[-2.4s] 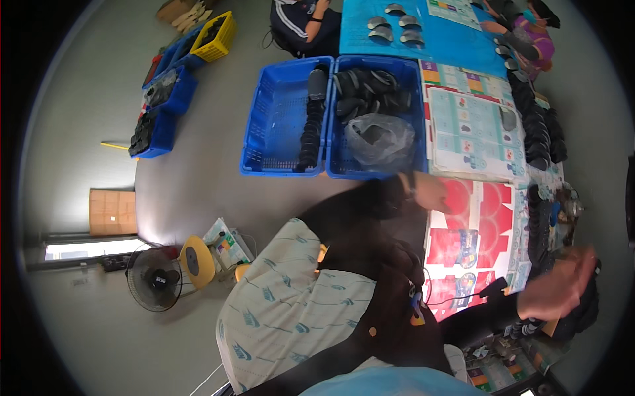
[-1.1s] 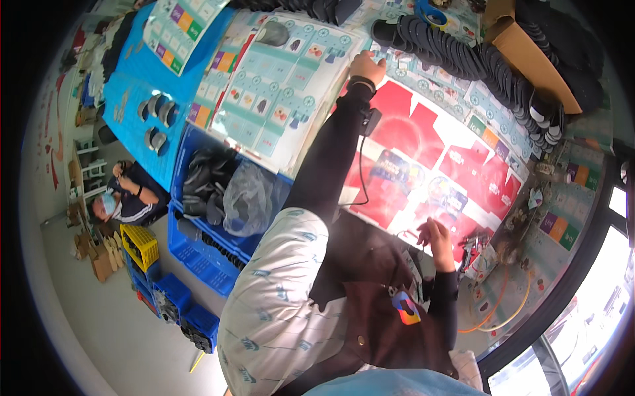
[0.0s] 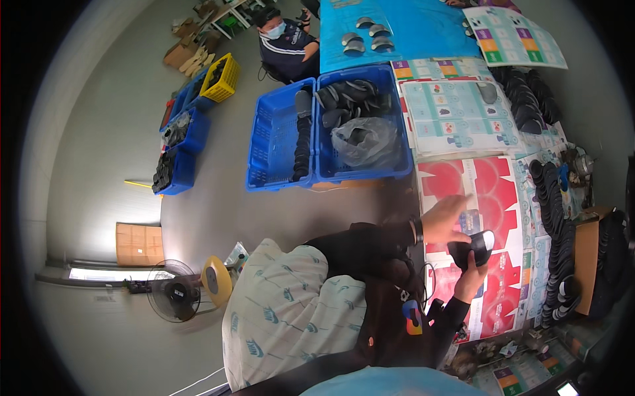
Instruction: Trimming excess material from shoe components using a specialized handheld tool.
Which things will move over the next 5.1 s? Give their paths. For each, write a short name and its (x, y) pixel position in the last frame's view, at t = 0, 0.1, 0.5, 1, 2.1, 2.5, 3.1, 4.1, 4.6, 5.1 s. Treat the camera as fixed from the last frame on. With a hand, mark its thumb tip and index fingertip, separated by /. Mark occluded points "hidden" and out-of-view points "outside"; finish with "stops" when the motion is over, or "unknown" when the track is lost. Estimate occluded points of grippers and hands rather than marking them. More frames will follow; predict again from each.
black shoe piece with white patch: (472, 248) (467, 244) (461, 230) (425, 174) (426, 216) (432, 188) (414, 186) (328, 183) (375, 183) (399, 196)
left hand: (466, 240)/(474, 209) (460, 241)/(465, 218) (455, 226)/(455, 217) (428, 167)/(427, 168) (426, 205)/(419, 208) (411, 172)/(409, 176) (389, 170)/(396, 163) (324, 173)/(323, 175) (377, 175)/(374, 177) (410, 193)/(405, 191)
right hand: (473, 251)/(476, 246) (468, 248)/(472, 243) (456, 236)/(468, 231) (474, 250)/(483, 247) (518, 213)/(500, 189) (333, 116)/(323, 79) (362, 168)/(350, 150) (448, 295)/(448, 286) (452, 302)/(455, 293) (445, 333)/(447, 327)

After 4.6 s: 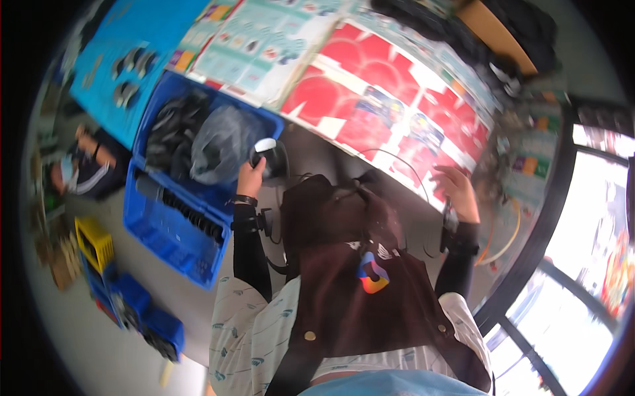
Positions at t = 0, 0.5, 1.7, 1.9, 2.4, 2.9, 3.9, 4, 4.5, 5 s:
black shoe piece with white patch: (270, 160) (348, 149) (391, 136) (399, 134) (375, 120) (348, 137) (356, 136) (356, 133) (368, 126) (358, 118)
spray gun with hose: (457, 184) (457, 184) (456, 177) (452, 178) (471, 174) (407, 157) (430, 157) (427, 154) (442, 166) (431, 167)
left hand: (264, 158)/(263, 160) (308, 140)/(301, 142) (337, 108)/(328, 106) (340, 109)/(333, 111) (350, 120)/(342, 118) (341, 148)/(341, 145) (352, 133)/(348, 132) (349, 130)/(344, 124) (356, 122)/(350, 122) (343, 114)/(336, 112)
right hand: (443, 179)/(437, 170) (457, 196)/(453, 190) (442, 181)/(454, 179) (446, 184)/(452, 181) (462, 189)/(461, 181) (408, 171)/(400, 157) (431, 168)/(428, 159) (429, 165)/(425, 158) (440, 177)/(439, 169) (429, 178)/(428, 169)

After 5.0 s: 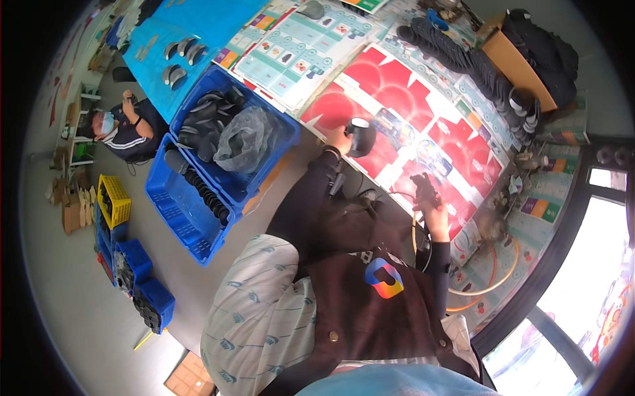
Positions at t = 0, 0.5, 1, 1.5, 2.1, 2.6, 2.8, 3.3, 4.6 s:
black shoe piece with white patch: (360, 138) (323, 148) stops
spray gun with hose: (425, 192) (421, 160) (431, 136) (446, 168) (433, 156) (432, 159) (431, 159) (433, 154) (441, 158)
left hand: (352, 134)/(347, 131) (277, 121)/(253, 108) (120, 275)/(98, 262) (233, 173)/(248, 148) (259, 159)/(242, 127) (228, 178)/(83, 142) (212, 152)/(71, 130) (161, 163)/(219, 94) (287, 144)/(260, 116)
right hand: (422, 203)/(423, 195) (421, 172)/(417, 172) (429, 142)/(426, 141) (445, 174)/(441, 171) (433, 165)/(432, 158) (431, 170)/(432, 160) (431, 171)/(431, 160) (434, 166)/(431, 160) (441, 169)/(439, 158)

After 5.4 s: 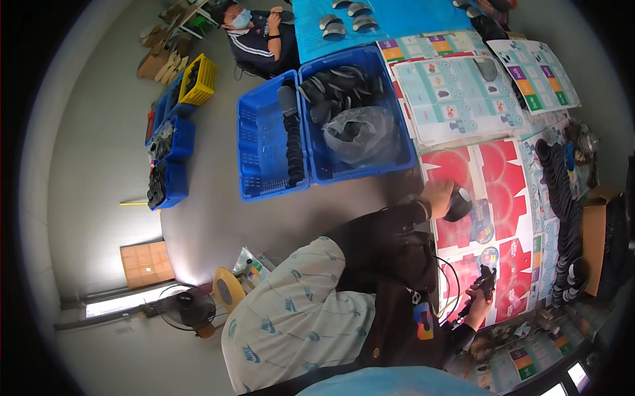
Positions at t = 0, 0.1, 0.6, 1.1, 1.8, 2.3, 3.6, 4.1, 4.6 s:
black shoe piece with white patch: (457, 203) (461, 204) (460, 211) (467, 207) (465, 211) (466, 213) stops
spray gun with hose: (484, 282) (479, 282) (479, 274) (479, 246) (484, 225) (482, 237) (471, 239) (481, 242) (481, 244)
left hand: (447, 203)/(452, 181) (453, 214)/(456, 192) (454, 206)/(456, 195) (463, 199)/(463, 189) (461, 200)/(459, 197) (460, 202)/(460, 199) (461, 201)/(463, 198) (463, 204)/(461, 200) (465, 209)/(463, 199)
right hand: (477, 291)/(477, 285) (471, 290)/(473, 285) (472, 282)/(474, 274) (472, 256)/(475, 251) (481, 234)/(481, 231) (481, 242)/(481, 239) (470, 244)/(471, 240) (482, 248)/(481, 246) (475, 254)/(476, 247)

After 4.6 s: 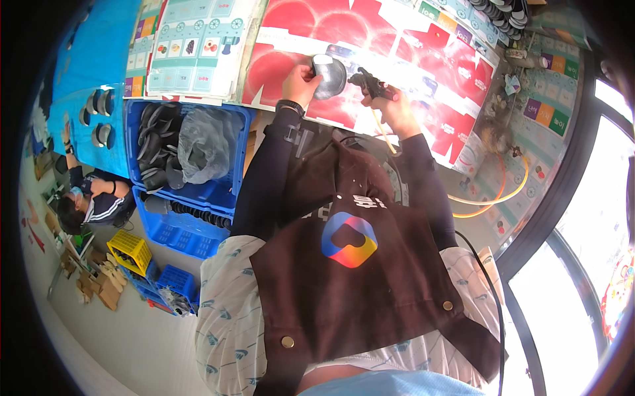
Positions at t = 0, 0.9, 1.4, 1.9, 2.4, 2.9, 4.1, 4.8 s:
black shoe piece with white patch: (328, 76) (318, 76) (318, 76) (318, 76) (320, 78) (192, 20) (177, 6) (177, 6)
spray gun with hose: (370, 84) (341, 72) (345, 84) (344, 91) (441, 118) (441, 112) (441, 94) (449, 124)
left hand: (321, 76)/(310, 71) (263, 84)/(264, 81) (261, 91)/(263, 87) (272, 86)/(274, 84) (308, 77)/(301, 79) (182, 39)/(181, 38) (204, 32)/(205, 27) (303, 144)/(291, 127)
right hand: (376, 100)/(369, 92) (347, 82)/(345, 73) (344, 92)/(337, 84) (349, 96)/(344, 92) (437, 128)/(437, 117) (437, 126)/(435, 112) (440, 108)/(437, 105) (446, 129)/(444, 121)

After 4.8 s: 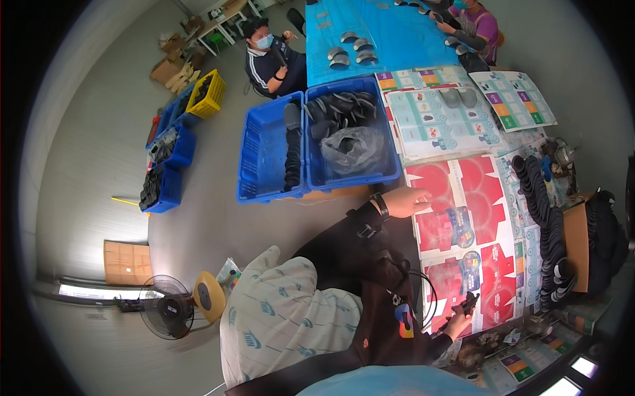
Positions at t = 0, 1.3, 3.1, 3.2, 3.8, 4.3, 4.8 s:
spray gun with hose: (466, 305) hidden (453, 327) stops
black shoe piece with white patch: (519, 163) (519, 163) (519, 163) (519, 163) (519, 163) (507, 189) (493, 215)
left hand: (428, 206)/(429, 197) (420, 197)/(431, 217) (426, 253)/(432, 248) (425, 250)/(432, 246) (501, 178)/(500, 172) (533, 178)/(534, 175) (525, 175)/(526, 173)
right hand: (460, 307)/(463, 303) (492, 288)/(478, 286) outside outside (495, 346)/(497, 342) (488, 323)/(492, 322) (482, 305)/(482, 302)

